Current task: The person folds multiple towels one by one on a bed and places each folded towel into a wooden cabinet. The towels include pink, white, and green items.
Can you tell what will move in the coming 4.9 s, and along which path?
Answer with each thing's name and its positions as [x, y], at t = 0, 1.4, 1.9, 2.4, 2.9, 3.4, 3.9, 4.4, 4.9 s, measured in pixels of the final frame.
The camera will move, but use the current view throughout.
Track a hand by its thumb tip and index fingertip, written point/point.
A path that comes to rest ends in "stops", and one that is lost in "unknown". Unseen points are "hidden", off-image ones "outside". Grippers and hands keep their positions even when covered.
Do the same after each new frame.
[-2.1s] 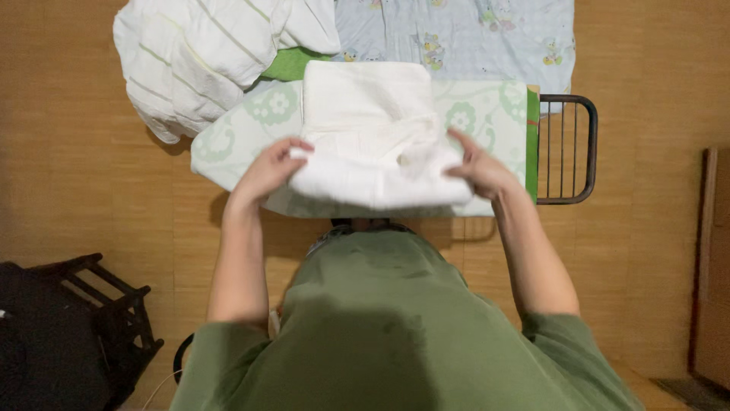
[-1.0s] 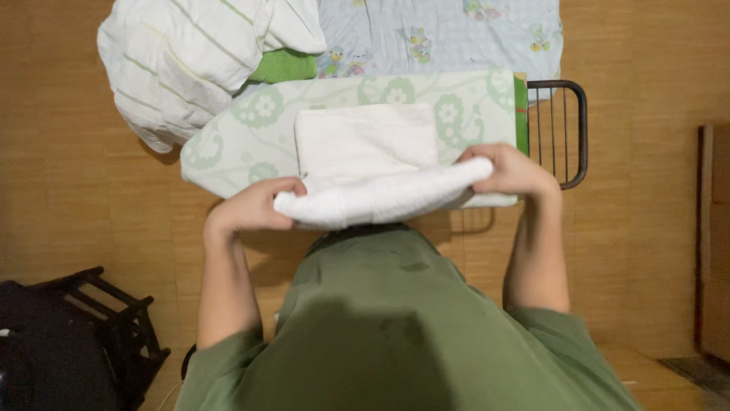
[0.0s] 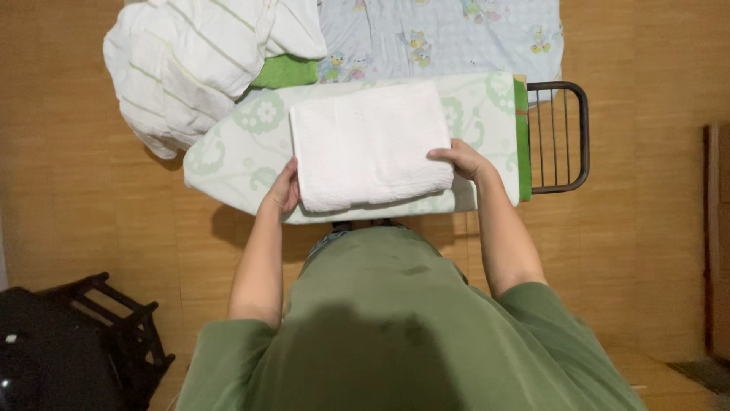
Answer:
plain white towel: [371, 146] [376, 143] [377, 140] [376, 139] [376, 137] [486, 219] outside outside outside
left hand: [302, 156]/[312, 156] [315, 139]/[321, 142] [319, 151]/[294, 135] [357, 120]/[345, 95] [327, 125]/[306, 130] [463, 165]/[447, 152] outside/[614, 401] outside outside
right hand: [431, 152]/[429, 142] [437, 127]/[433, 132] [447, 150]/[465, 126] [382, 126]/[389, 99] [430, 134]/[454, 129] [508, 262]/[512, 257] outside outside outside

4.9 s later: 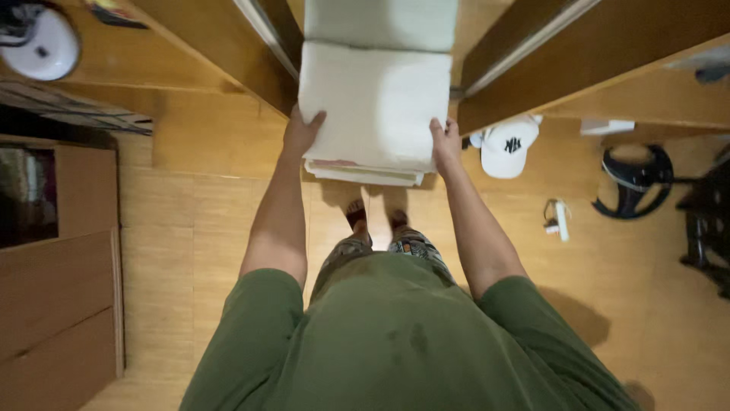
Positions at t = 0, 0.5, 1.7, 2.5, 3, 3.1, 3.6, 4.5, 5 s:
plain white towel: [374, 108] [370, 103] [452, 142] hidden hidden hidden hidden hidden hidden
left hand: [323, 110]/[303, 95] [322, 117]/[286, 104] [572, 304]/[580, 303] outside outside outside outside outside outside
right hand: [433, 120]/[441, 115] [429, 117]/[449, 99] [589, 330]/[591, 326] outside outside outside outside outside outside

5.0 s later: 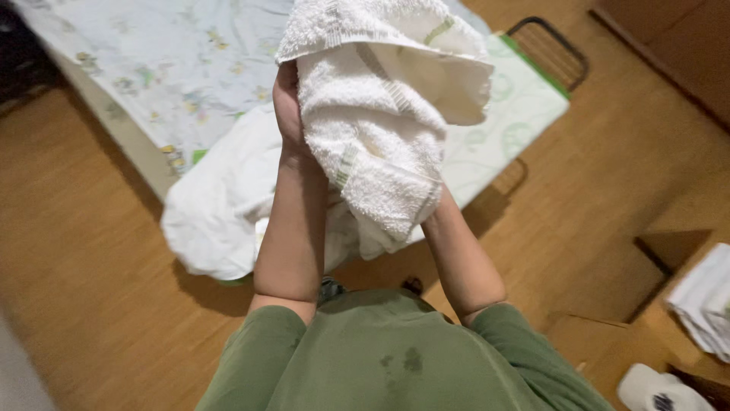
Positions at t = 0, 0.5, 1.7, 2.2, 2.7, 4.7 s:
white towel with green stripes: [376, 114] [470, 123] [417, 143] [395, 71] [415, 102] [420, 29]
left hand: [290, 52]/[322, 37] [417, 57]/[441, 49] [358, 139]/[350, 147] [323, 117]/[311, 110] [315, 156]/[320, 169] [332, 119]/[318, 112]
right hand: [380, 142]/[366, 132] [592, 46]/[575, 45] [497, 61]/[482, 69] unknown

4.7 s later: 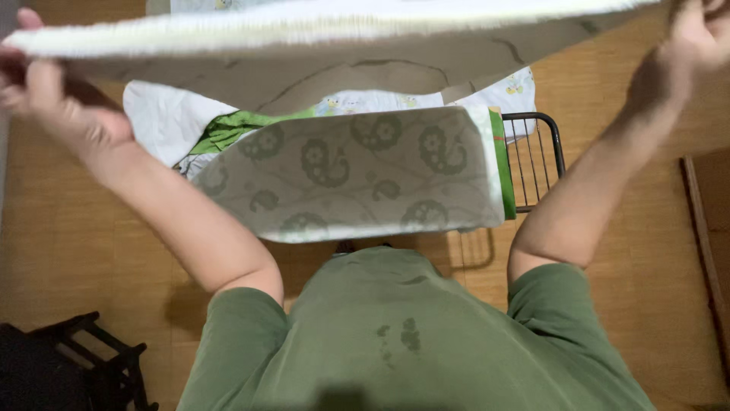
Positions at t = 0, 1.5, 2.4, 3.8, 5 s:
white towel with green stripes: [348, 51] [353, 172] [354, 174] [383, 163] [376, 142]
left hand: [61, 63]/[21, 44] [320, 139]/[324, 134] [324, 142]/[324, 132] [237, 133]/[229, 128] [173, 120]/[155, 92]
right hand: outside [452, 191]/[448, 186] [458, 124]/[458, 124] [535, 90]/[542, 84] [586, 71]/[592, 50]

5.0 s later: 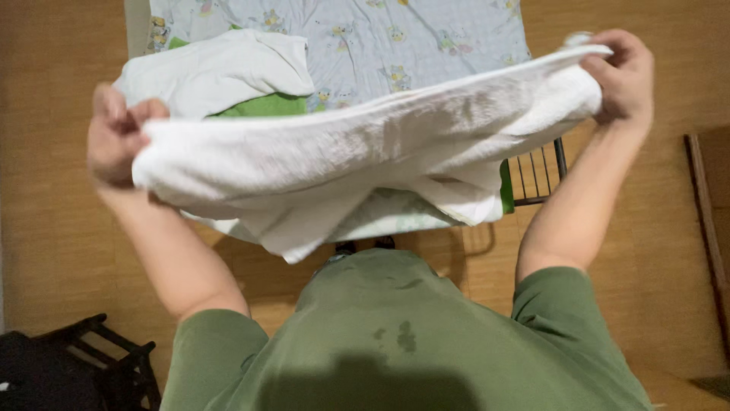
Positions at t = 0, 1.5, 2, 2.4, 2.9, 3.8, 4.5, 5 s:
white towel with green stripes: [365, 154] [324, 38] [354, 170] [354, 164] [354, 171] [355, 164] stops
left hand: [147, 146]/[126, 117] [95, 58]/[103, 54] [236, 226]/[237, 220] [223, 191]/[221, 193] [307, 140]/[308, 136] [315, 120]/[313, 116] [336, 132]/[328, 118] [389, 177]/[388, 153]
right hand: [586, 66]/[592, 44] [565, 21]/[558, 2] [475, 197]/[472, 187] [478, 172]/[476, 169] [434, 133]/[432, 127] [441, 120]/[433, 118] [442, 116]/[459, 97] [449, 156]/[459, 137]

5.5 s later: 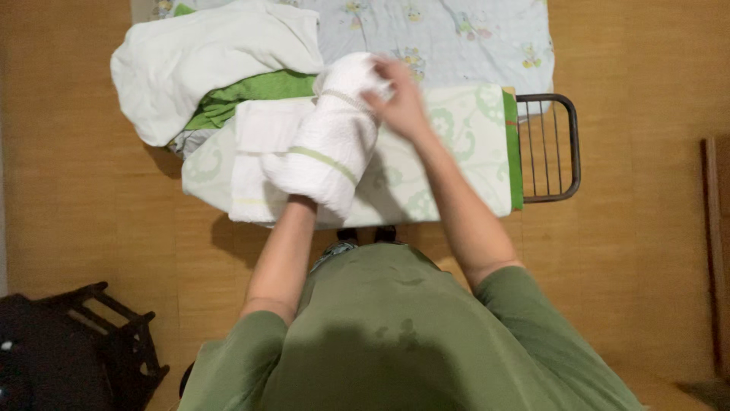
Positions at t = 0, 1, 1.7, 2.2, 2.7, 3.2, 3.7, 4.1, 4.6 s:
white towel with green stripes: [310, 146] [395, 29] [366, 148] [371, 183] [366, 160] [363, 155] [361, 155] [359, 155] [374, 155]
left hand: [316, 125]/[328, 109] [272, 9]/outside [319, 204]/[320, 169] [314, 245]/[315, 223] [320, 177]/[317, 169] [315, 169]/[308, 169] [326, 155]/[308, 136] [337, 150]/[324, 127] [330, 137]/[324, 141]
right hand: [360, 99]/[370, 62] outside [434, 178]/[438, 142] [458, 215]/[447, 191] [410, 144]/[413, 135] [411, 133]/[415, 126] [407, 134]/[408, 115] [366, 140]/[372, 114] [417, 152]/[424, 157]

